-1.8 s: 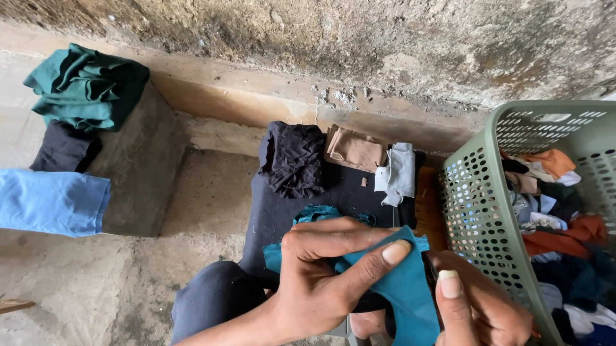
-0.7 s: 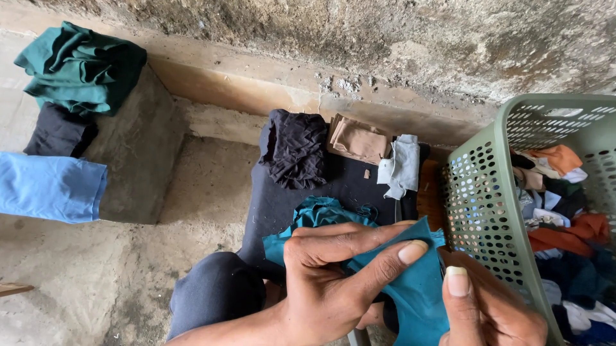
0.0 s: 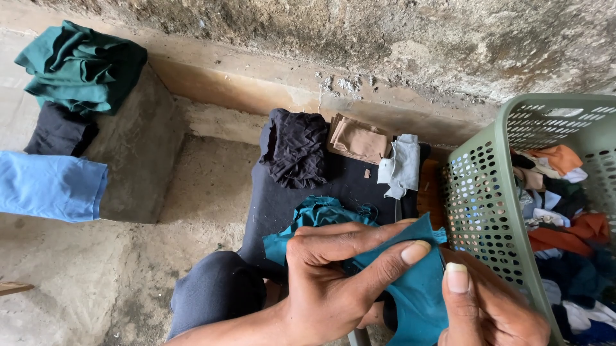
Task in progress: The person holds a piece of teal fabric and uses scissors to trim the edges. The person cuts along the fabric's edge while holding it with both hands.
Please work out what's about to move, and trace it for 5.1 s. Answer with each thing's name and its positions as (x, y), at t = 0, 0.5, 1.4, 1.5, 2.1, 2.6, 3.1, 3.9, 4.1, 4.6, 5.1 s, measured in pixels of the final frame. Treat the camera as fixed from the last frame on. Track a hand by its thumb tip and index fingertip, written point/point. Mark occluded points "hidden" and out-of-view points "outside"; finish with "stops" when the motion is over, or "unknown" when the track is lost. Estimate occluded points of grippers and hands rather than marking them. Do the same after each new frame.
teal fabric piece: (418, 279) (417, 279) (420, 283) (420, 283) (422, 286) (424, 288) (425, 288) stops
small thread snips: (444, 262) (445, 265) (447, 265) (447, 265) (451, 268) (456, 273) (454, 272) (452, 267) (452, 269) (453, 265) (452, 263)
left hand: (418, 253)/(413, 225) (418, 251)/(416, 225) (421, 257)/(418, 226) (423, 258)/(418, 223) (425, 263)/(423, 227) (425, 262)/(423, 235) (428, 266)/(424, 235) (428, 266)/(426, 238) (427, 263)/(425, 235) (431, 268)/(429, 237) (431, 268)/(429, 240)
right hand: (456, 265)/(430, 256) (458, 270)/(429, 253) (460, 270)/(438, 254) (458, 269)/(442, 255) (465, 274)/(447, 258) (474, 275)/(430, 281) (471, 275)/(451, 268) (467, 269)/(443, 266) (470, 271)/(438, 263) (467, 266)/(450, 257) (466, 266)/(450, 252)

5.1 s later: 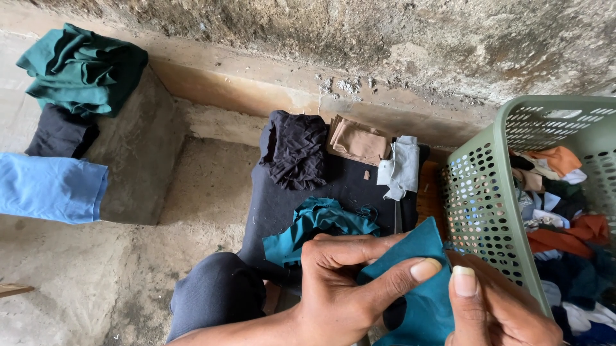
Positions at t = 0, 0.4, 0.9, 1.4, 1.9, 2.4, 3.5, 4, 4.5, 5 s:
teal fabric piece: (426, 291) (427, 290) (427, 291) (427, 292) (429, 293) (429, 296) (431, 301) (432, 301) stops
left hand: (428, 269)/(427, 241) (429, 264)/(427, 237) (429, 266)/(428, 239) (430, 268)/(425, 238) (431, 269)/(429, 241) (432, 269)/(430, 242) (439, 276)/(436, 242) (439, 276)/(437, 242) (443, 281)/(441, 238) (441, 284)/(435, 233)
right hand: (464, 267)/(448, 253) (467, 269)/(447, 256) (464, 269)/(439, 256) (463, 265)/(437, 256) (466, 268)/(448, 250) (463, 264)/(447, 251) (468, 270)/(447, 257) (465, 268)/(439, 263) (471, 267)/(445, 256) (470, 270)/(449, 258)

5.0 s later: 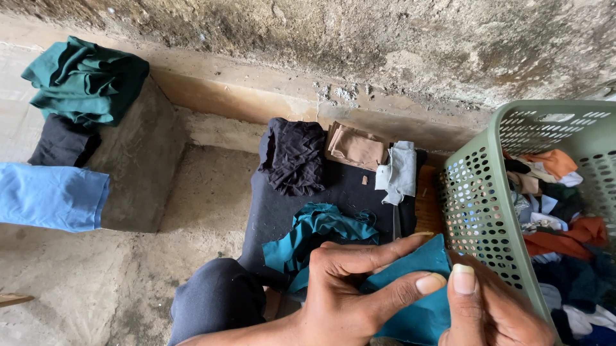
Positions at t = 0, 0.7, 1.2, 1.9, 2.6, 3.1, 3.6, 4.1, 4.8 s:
teal fabric piece: (425, 305) (414, 290) (416, 296) (415, 298) (418, 299) (419, 301) stops
left hand: (432, 284)/(426, 234) (410, 252)/(413, 251) (417, 259)/(413, 257) (418, 262)/(416, 258) (417, 263)/(415, 259) (419, 267)/(422, 261) stops
right hand: (463, 271)/(444, 260) (459, 265)/(430, 263) (459, 268)/(429, 261) (456, 267)/(427, 258) (455, 267)/(423, 281) (459, 269)/(433, 257) (460, 267)/(432, 258) (459, 267)/(425, 253) (461, 263)/(433, 251)

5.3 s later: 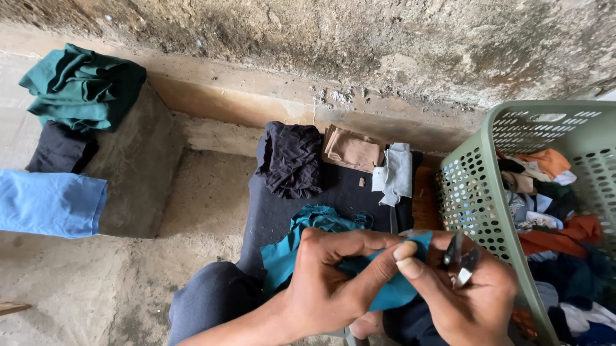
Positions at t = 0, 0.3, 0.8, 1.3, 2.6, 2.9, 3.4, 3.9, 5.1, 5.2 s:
teal fabric piece: (393, 283) (391, 270) (388, 274) (345, 217) outside outside outside outside (362, 218) (360, 204)
small thread snips: (460, 261) (497, 220) (459, 237) (405, 236) outside outside outside outside (590, 143) (561, 145)
left hand: (406, 251)/(409, 251) (399, 235)/(399, 235) (399, 228)/(402, 221) (325, 170)/(324, 148) outside outside outside outside (411, 208)/(394, 202) (408, 186)/(401, 178)
right hand: (406, 257)/(410, 243) (460, 225)/(441, 208) (408, 248)/(413, 212) (369, 258)/(384, 258) outside outside outside outside (534, 146)/(521, 147) (502, 143)/(490, 140)

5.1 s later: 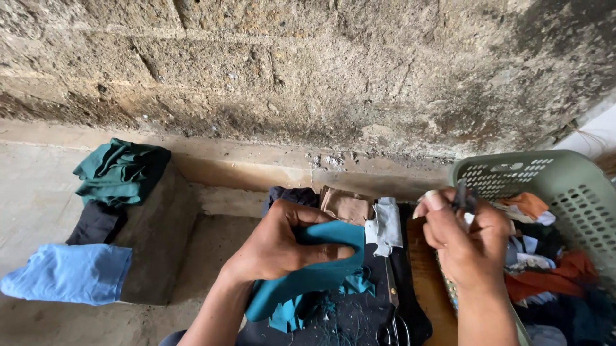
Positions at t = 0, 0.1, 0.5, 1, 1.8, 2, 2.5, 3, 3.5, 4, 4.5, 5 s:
teal fabric piece: (320, 264) (318, 255) (332, 247) (317, 325) outside outside outside outside outside outside outside outside
small thread snips: (464, 204) (456, 205) (408, 263) (435, 289) (451, 337) (498, 324) outside (419, 339) outside (481, 301) outside (539, 310)
left hand: (351, 255)/(341, 252) (348, 240)/(345, 235) (365, 255)/(346, 256) (350, 313)/(295, 300) outside outside outside outside outside outside outside outside
right hand: (433, 208)/(427, 208) (419, 205)/(414, 203) (369, 268)/(374, 273) (401, 288)/(396, 302) (411, 328)/(402, 333) (457, 317)/(447, 321) outside (383, 333)/(373, 335) (365, 344)/outside (439, 280)/(444, 267) outside (493, 282)/(484, 281)

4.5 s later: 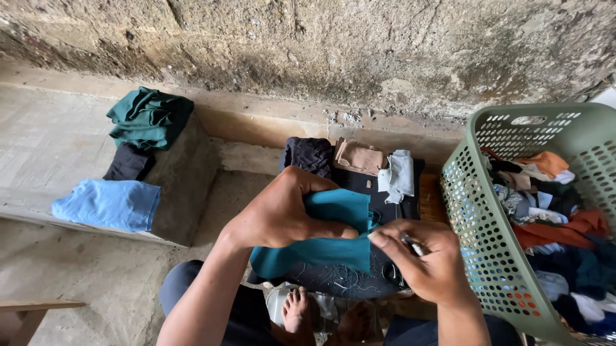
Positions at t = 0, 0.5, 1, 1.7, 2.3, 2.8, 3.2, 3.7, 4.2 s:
teal fabric piece: (325, 242) (312, 237) (321, 239) (316, 221) (315, 232) (317, 227) (318, 232) (317, 235) (322, 252)
small thread snips: (413, 245) (542, 199) (396, 254) (498, 221) (491, 204) (395, 237) (361, 231) (356, 215) (361, 208)
left hand: (356, 237)/(336, 228) (343, 236)/(331, 227) (352, 238)/(332, 229) (332, 248)/(325, 233) (331, 244)/(328, 230) (329, 222)/(314, 210) (309, 180)/(288, 163) (289, 260)/(321, 253) (286, 278)/(299, 248)
right hand: (375, 239)/(376, 244) (500, 177)/(491, 180) (360, 254)/(372, 260) (455, 217)/(450, 221) (463, 190)/(456, 199) (365, 251)/(357, 224) (340, 239)/(355, 249) (337, 223)/(348, 235) (341, 216)/(354, 230)

